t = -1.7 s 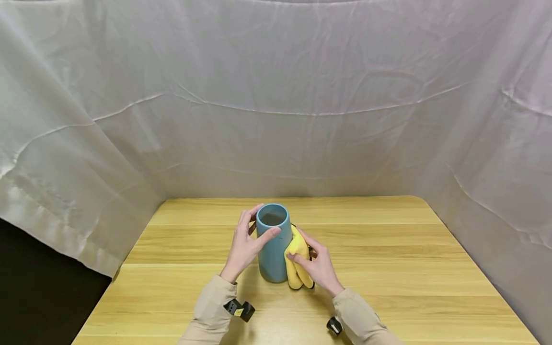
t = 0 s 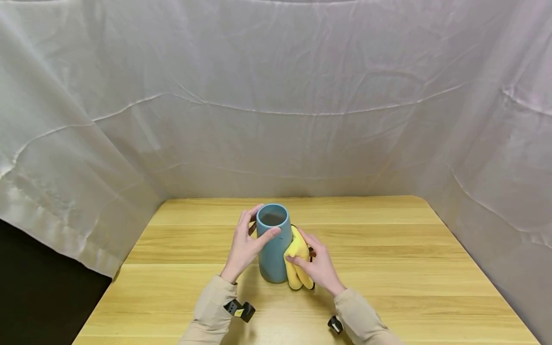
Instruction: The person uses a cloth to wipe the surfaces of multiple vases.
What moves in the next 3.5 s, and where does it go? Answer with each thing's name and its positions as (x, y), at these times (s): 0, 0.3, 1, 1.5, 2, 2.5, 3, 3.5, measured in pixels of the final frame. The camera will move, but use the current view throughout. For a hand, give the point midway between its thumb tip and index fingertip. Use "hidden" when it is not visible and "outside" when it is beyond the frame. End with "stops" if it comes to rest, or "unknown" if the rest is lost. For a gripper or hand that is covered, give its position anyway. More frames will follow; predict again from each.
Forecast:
yellow cleaning cloth: (298, 258) (299, 258) (295, 239) (296, 240) (298, 258) (298, 259) (296, 243) hidden
right hand: (293, 241) (294, 242) (291, 223) (291, 223) (293, 240) (294, 242) (291, 225) unknown

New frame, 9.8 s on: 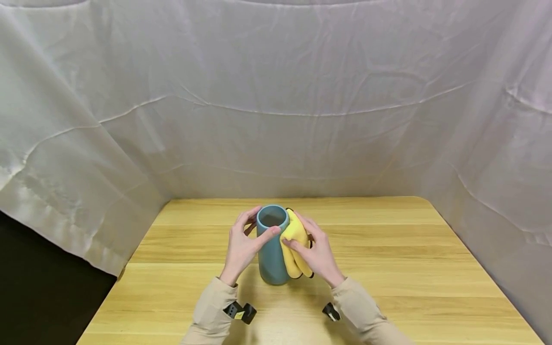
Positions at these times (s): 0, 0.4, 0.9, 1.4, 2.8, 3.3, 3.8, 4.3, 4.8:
yellow cleaning cloth: (296, 243) (298, 255) (299, 259) (296, 245) (299, 259) (296, 244) (295, 241) (299, 258) (299, 260)
right hand: (290, 226) (292, 238) (292, 243) (290, 227) (293, 243) (290, 226) (289, 223) (292, 241) (293, 243)

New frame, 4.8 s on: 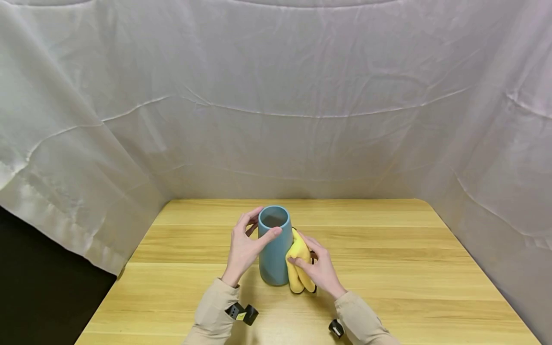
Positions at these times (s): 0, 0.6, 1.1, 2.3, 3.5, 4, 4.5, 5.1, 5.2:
yellow cleaning cloth: (300, 261) (296, 241) (297, 246) (298, 251) (300, 261) (300, 261) (296, 241) (297, 249) (297, 253)
right hand: (294, 244) (290, 223) (291, 229) (292, 232) (293, 244) (293, 244) (290, 225) (291, 232) (291, 236)

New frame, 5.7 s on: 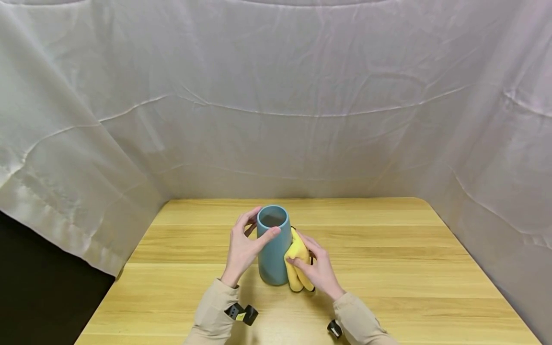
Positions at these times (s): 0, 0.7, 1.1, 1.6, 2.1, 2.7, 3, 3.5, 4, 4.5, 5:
yellow cleaning cloth: (298, 260) (295, 243) (295, 242) (298, 254) (299, 261) (296, 242) (296, 242) (298, 257) (299, 261) (295, 246) (295, 242)
right hand: (292, 244) (289, 226) (289, 224) (291, 237) (292, 245) (289, 226) (289, 225) (291, 240) (292, 244) (289, 229) (289, 225)

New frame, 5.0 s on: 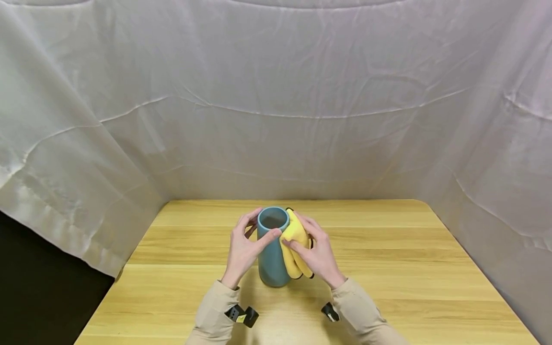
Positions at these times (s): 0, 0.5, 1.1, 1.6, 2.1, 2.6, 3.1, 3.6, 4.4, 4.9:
yellow cleaning cloth: (296, 243) (298, 260) (299, 262) (296, 242) (297, 249) (298, 261) (298, 259) (296, 242) (297, 257) (299, 263)
right hand: (289, 226) (292, 244) (292, 245) (289, 226) (290, 232) (293, 246) (292, 242) (289, 225) (291, 241) (292, 245)

